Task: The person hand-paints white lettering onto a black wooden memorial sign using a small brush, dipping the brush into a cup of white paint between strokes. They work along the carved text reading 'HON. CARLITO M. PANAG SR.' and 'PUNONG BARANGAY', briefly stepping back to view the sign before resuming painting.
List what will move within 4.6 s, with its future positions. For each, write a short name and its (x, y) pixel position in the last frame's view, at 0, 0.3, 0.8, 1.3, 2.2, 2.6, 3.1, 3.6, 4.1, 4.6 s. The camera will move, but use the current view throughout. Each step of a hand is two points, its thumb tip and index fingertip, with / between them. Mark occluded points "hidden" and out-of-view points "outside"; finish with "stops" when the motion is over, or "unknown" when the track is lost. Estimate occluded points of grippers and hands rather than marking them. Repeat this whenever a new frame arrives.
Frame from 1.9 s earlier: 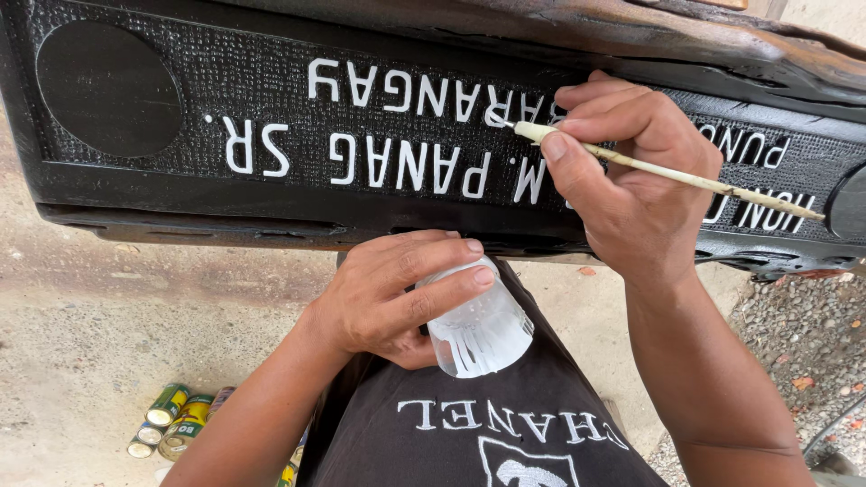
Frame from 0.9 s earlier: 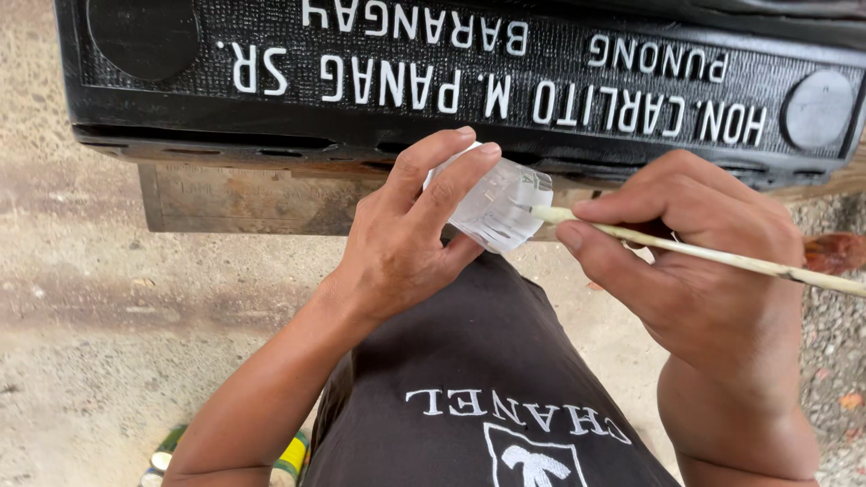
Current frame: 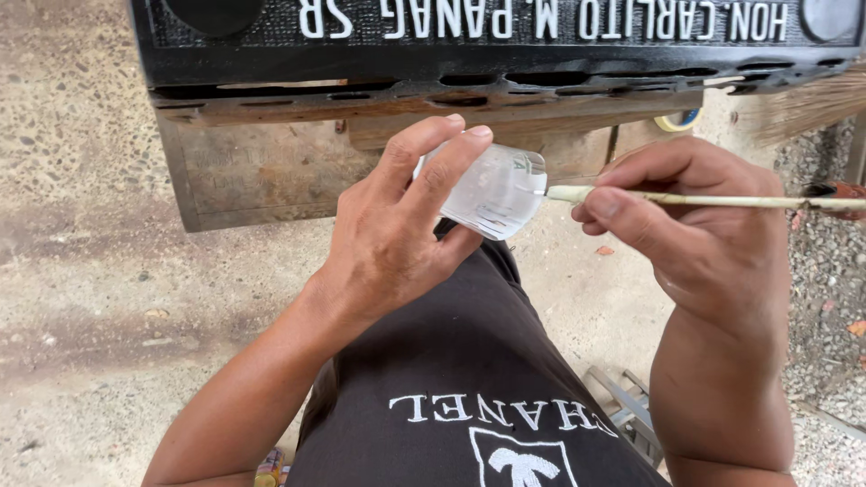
small paintbrush with pale handle: (704, 200) (745, 180) outside outside outside outside outside outside outside (746, 59)
clear plastic cup of white paint: (484, 189) (507, 172) (541, 136) (526, 108) (527, 100) (527, 100) (530, 99) (529, 103) (544, 77) (557, 90)
left hand: (485, 219)/(483, 135) (505, 209)/(506, 115) (555, 166)/(537, 76) (539, 135)/(520, 58) (544, 128)/(524, 49) (543, 129)/(523, 49) (548, 126)/(526, 45) (542, 131)/(523, 48) (565, 105)/(532, 12) (552, 122)/(566, 28)
right hand: (599, 192)/(602, 182) (675, 176)/(667, 182) outside outside outside outside outside outside (694, 4)/outside (599, 84)/(619, 66)

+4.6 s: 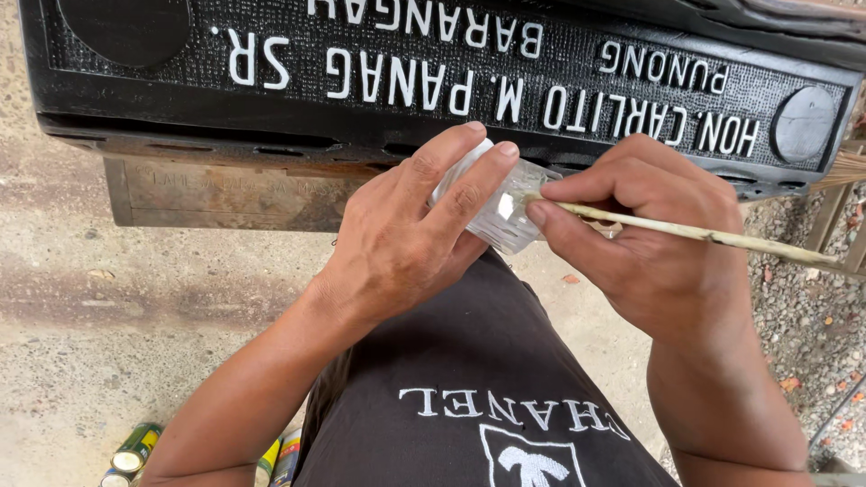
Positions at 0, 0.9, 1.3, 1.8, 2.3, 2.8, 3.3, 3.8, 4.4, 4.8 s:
small paintbrush with pale handle: (677, 230) (741, 196) (671, 45) (651, 29) (644, 35) stops
clear plastic cup of white paint: (495, 198) (493, 199) (475, 218) (477, 209) stops
left hand: (493, 218)/(505, 149) (499, 230)/(490, 137) (479, 247)/(485, 164) (479, 231)/(487, 162) (480, 226)/(490, 164) (479, 228)/(490, 164) (478, 229)/(489, 164) (479, 230)/(489, 165) (482, 240)/(488, 165) (483, 236)/(487, 165)
right hand: (534, 210)/(557, 194) (696, 189)/(691, 196) (582, 25)/(598, 25) (552, 12)/(572, 14) (545, 19)/(568, 18) (547, 18)/(568, 14) (547, 19)/(569, 14) (546, 24)/(567, 23) (543, 24)/(563, 28) (544, 35)/(563, 37)

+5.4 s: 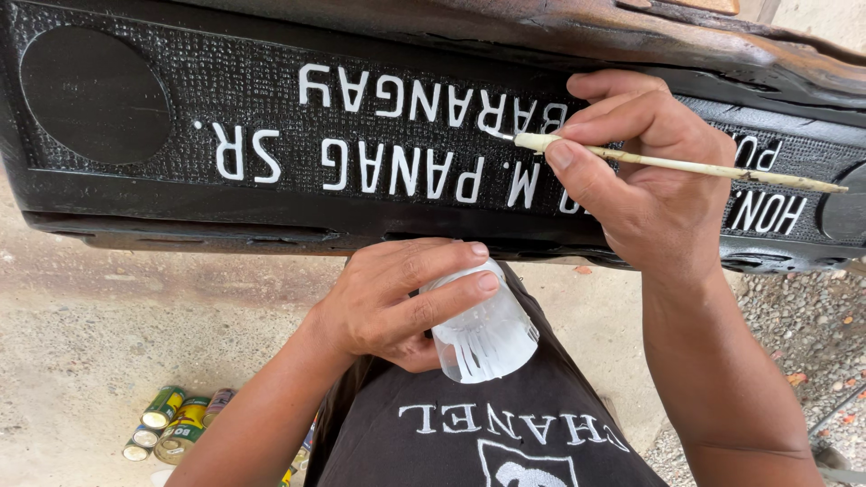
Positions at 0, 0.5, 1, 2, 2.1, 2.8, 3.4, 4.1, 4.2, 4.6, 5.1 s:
small paintbrush with pale handle: (668, 164) (664, 164) (673, 167) (684, 164) (683, 163) (788, 376) (714, 435) (776, 400) (778, 396) (798, 363) (714, 146)
clear plastic cup of white paint: (479, 322) (479, 321) (478, 322) (478, 322) (478, 322) (490, 311) (522, 315) (526, 315) (525, 312) (513, 327) (493, 332)
left hand: (489, 342)/(492, 280) (490, 341)/(492, 278) (489, 342)/(493, 280) (487, 349)/(493, 280) (488, 351)/(493, 280) (506, 332)/(499, 261) (521, 320)/(538, 291) (526, 330)/(539, 283) (525, 329)/(542, 279) (522, 347)/(521, 284) (496, 356)/(508, 285)
right hand: (554, 142)/(576, 138) (548, 141)/(572, 137) (558, 140)/(580, 139) (565, 136)/(590, 139) (564, 138)/(589, 141) (717, 340)/(749, 334) (567, 364)/(594, 351) (685, 365)/(679, 358) (693, 364)/(687, 360) (750, 337)/(741, 333) (607, 115)/(627, 103)

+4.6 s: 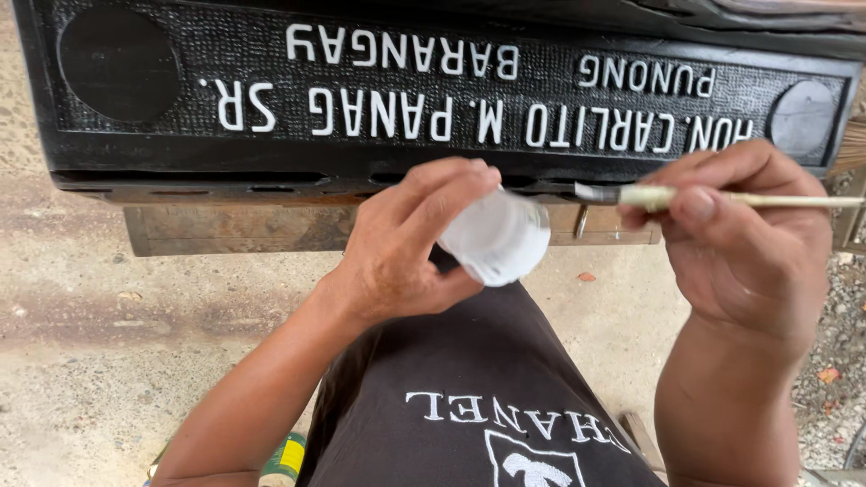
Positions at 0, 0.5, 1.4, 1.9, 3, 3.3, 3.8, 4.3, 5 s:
small paintbrush with pale handle: (737, 199) (639, 44) (631, 49) (630, 48) (626, 51) (629, 51) (634, 55) (636, 52) (622, 54)
clear plastic cup of white paint: (492, 234) (475, 241) (477, 233) stops
left hand: (507, 264)/(491, 179) (482, 269)/(482, 192) (483, 262)/(486, 189) (486, 264)/(486, 188) (486, 264)/(487, 189) (484, 262)/(486, 189) (481, 260)/(486, 189) (485, 262)/(488, 189) (487, 269)/(486, 189)
right hand: (694, 188)/(688, 188) (547, 35)/(563, 25) (533, 49)/(551, 39) (533, 45)/(552, 35) (529, 48)/(550, 41) (531, 48)/(551, 42) (528, 55)/(550, 51) (532, 55)/(552, 52) (529, 48)/(548, 40)

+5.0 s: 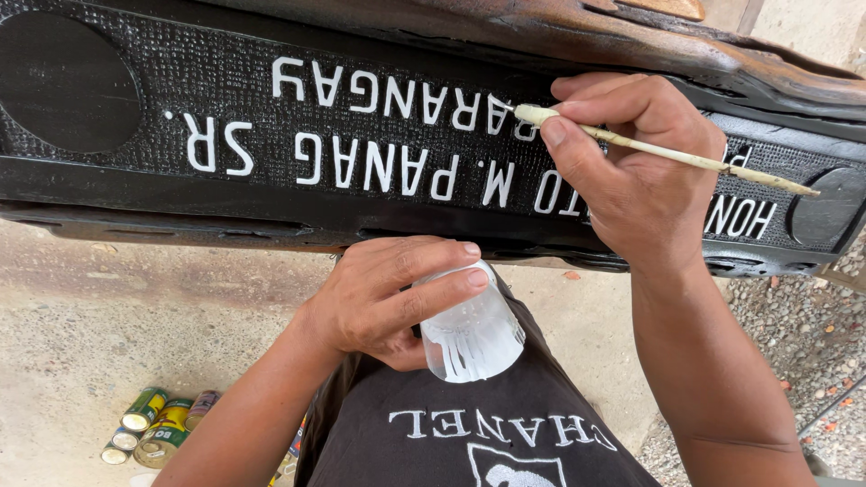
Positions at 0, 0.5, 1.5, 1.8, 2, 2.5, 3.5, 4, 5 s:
small paintbrush with pale handle: (656, 150) (659, 149) outside (526, 470) outside (755, 434) (680, 149) (673, 151) (681, 151)
clear plastic cup of white paint: (467, 322) (467, 323) (429, 333) (397, 363) (403, 369) (488, 345) (454, 324) stops
left hand: (473, 359)/(483, 276) (469, 356)/(481, 276) (424, 342)/(434, 314) (404, 367)/(402, 353) (403, 372)/(400, 355) (489, 356)/(491, 319) (462, 348)/(470, 278) stops
right hand: (552, 119)/(576, 115) (553, 117)/(579, 113) (473, 399)/(496, 386) (419, 404)/(437, 393) (487, 423)/(512, 412) (685, 410)/(682, 393) (571, 126)/(592, 117) (564, 126)/(584, 119) (572, 128)/(594, 124)

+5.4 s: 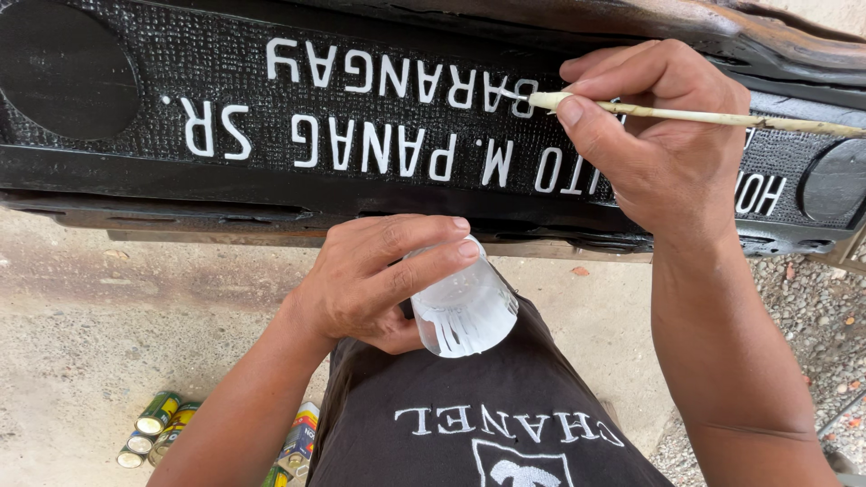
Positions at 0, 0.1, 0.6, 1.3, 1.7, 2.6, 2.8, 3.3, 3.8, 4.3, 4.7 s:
small paintbrush with pale handle: (683, 116) (682, 116) (739, 358) (737, 392) (775, 378) (689, 151) (679, 152) (656, 164) stops
clear plastic cup of white paint: (459, 298) (459, 297) (507, 276) (538, 305) (539, 301) (494, 303) stops
left hand: (471, 327)/(471, 250) (470, 323)/(471, 249) (510, 296)/(500, 234) (526, 320)/(558, 277) (527, 313)/(555, 259) (487, 323)/(518, 261) (497, 328)/(521, 260) (494, 327)/(520, 261) (495, 323)/(517, 258) (491, 325)/(517, 262) (494, 331)/(519, 263)
right hand: (564, 96)/(587, 92) (569, 102)/(591, 97) (661, 330)/(693, 319) (606, 340)/(629, 330) (706, 357)/(700, 351) (590, 104)/(607, 104) (580, 103)/(600, 106) (564, 112)/(581, 114) (569, 112)/(588, 114) (568, 116)/(587, 119) (565, 112)/(585, 111)

